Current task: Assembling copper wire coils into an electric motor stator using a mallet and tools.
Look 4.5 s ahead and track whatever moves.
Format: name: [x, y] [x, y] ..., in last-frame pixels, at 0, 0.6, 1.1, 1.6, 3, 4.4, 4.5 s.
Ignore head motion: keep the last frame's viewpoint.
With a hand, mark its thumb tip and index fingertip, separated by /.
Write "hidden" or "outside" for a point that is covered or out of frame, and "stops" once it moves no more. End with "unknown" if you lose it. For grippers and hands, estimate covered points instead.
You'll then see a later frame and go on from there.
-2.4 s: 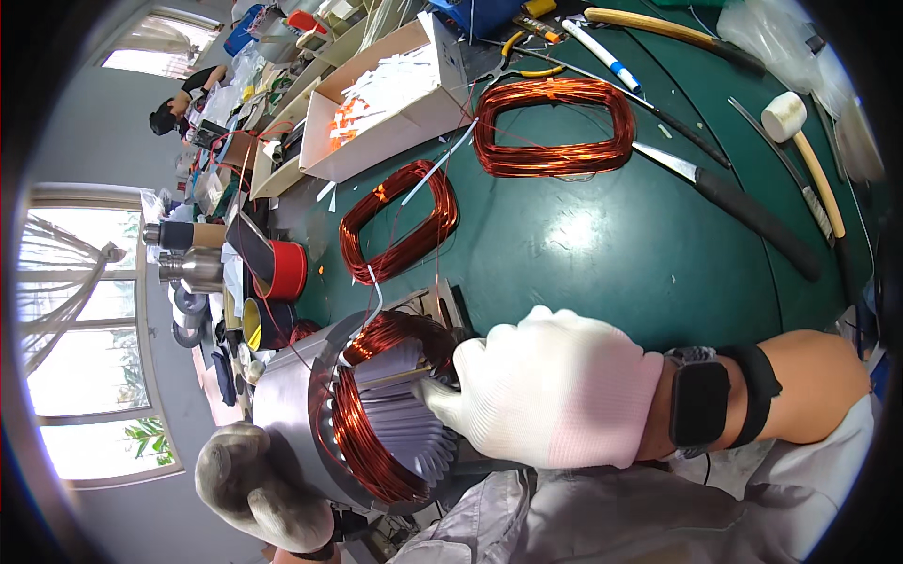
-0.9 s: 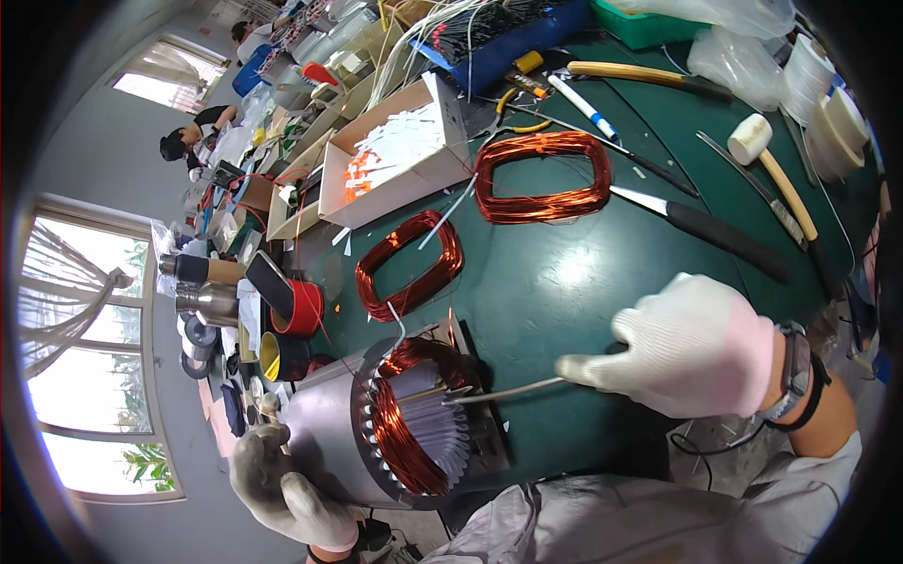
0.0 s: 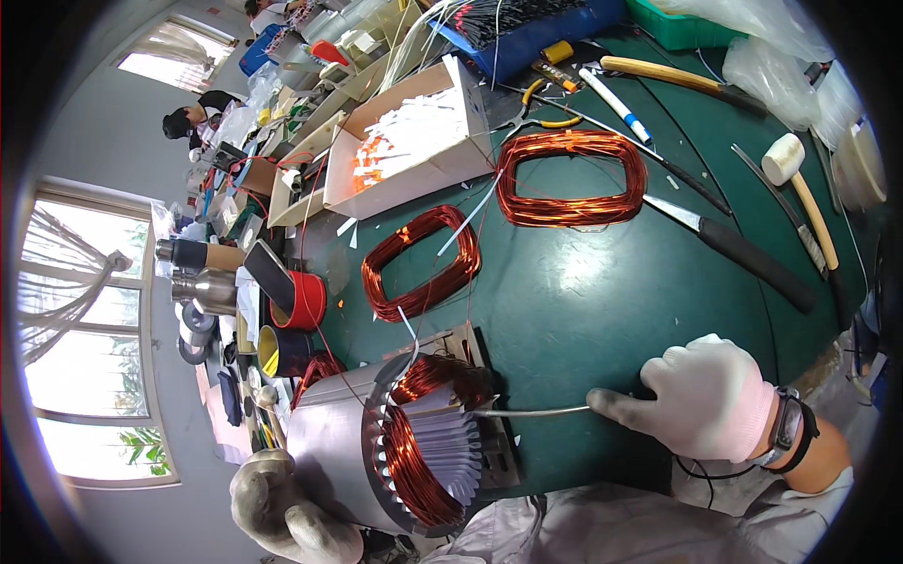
steel motor stator with copper windings: [384, 444] [384, 445] [384, 446] [384, 444] [385, 438] [415, 417] [421, 409]
black-handled metal slot pressing tool: [567, 410] [572, 426] [573, 427] [574, 421] [613, 363] hidden hidden
right hand: [633, 408]/[622, 403] [644, 423]/[604, 423] [646, 424]/[612, 422] [652, 419]/[607, 412] [597, 392]/[648, 362] [609, 349]/[605, 326] [616, 344]/[609, 318]

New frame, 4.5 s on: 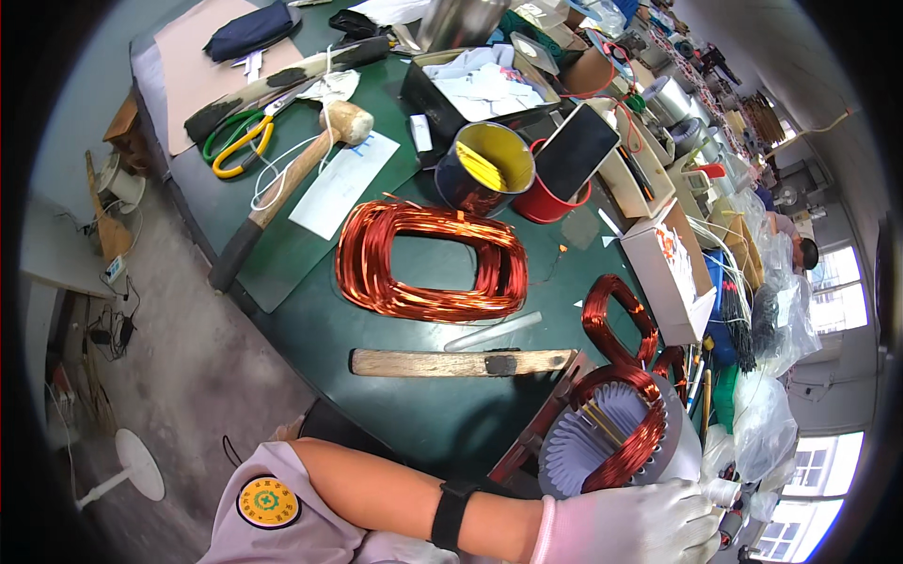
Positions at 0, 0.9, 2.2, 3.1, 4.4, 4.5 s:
steel motor stator with copper windings: [621, 434] [630, 455] [630, 455] [618, 448] [643, 463] [643, 463]
black-handled metal slot pressing tool: hidden [638, 480] [684, 517] hidden [625, 466] [623, 468]
left hand: outside/[701, 548] [455, 140]/[446, 133] outside/[597, 561] [555, 401]/[532, 388] [521, 352]/[505, 339] [527, 348]/[515, 336]
right hand: [640, 471]/[644, 458] [638, 513]/[657, 499] outside/[595, 561] [629, 488]/[642, 473] [621, 467]/[622, 463] [621, 468]/[622, 465]

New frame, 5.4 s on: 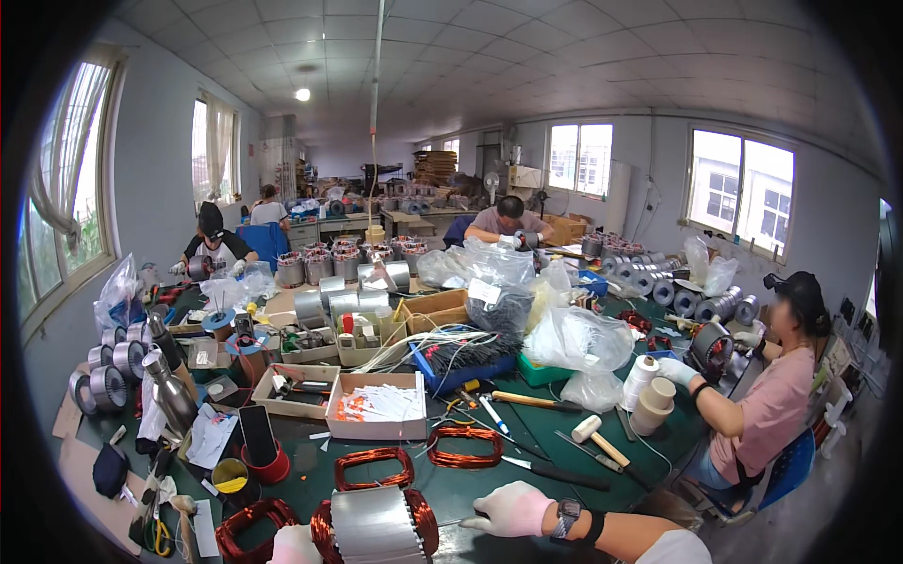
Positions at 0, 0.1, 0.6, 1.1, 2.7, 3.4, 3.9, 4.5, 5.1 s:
black-handled metal slot pressing tool: [456, 523] [455, 524] [465, 519] [472, 518] hidden hidden hidden hidden [566, 483]
translucent plastic strip tool: hidden hidden hidden hidden [337, 551] [339, 542] [331, 535] [297, 538] hidden
left hand: [316, 532]/[318, 538] [316, 532]/[316, 539] [325, 533]/[324, 528] [319, 534]/[319, 527] [317, 547]/[314, 542] [322, 552]/[321, 546] [326, 547]/[320, 544] [355, 554]/[344, 539] [290, 495]/[321, 514]
right hand: [465, 524]/[492, 515] [464, 524]/[491, 516] [476, 519]/[505, 510] [486, 518]/[512, 510] [433, 473]/[428, 469] [437, 476]/[440, 472] [444, 472]/[449, 468] [474, 515]/[469, 484] [434, 490]/[428, 473]

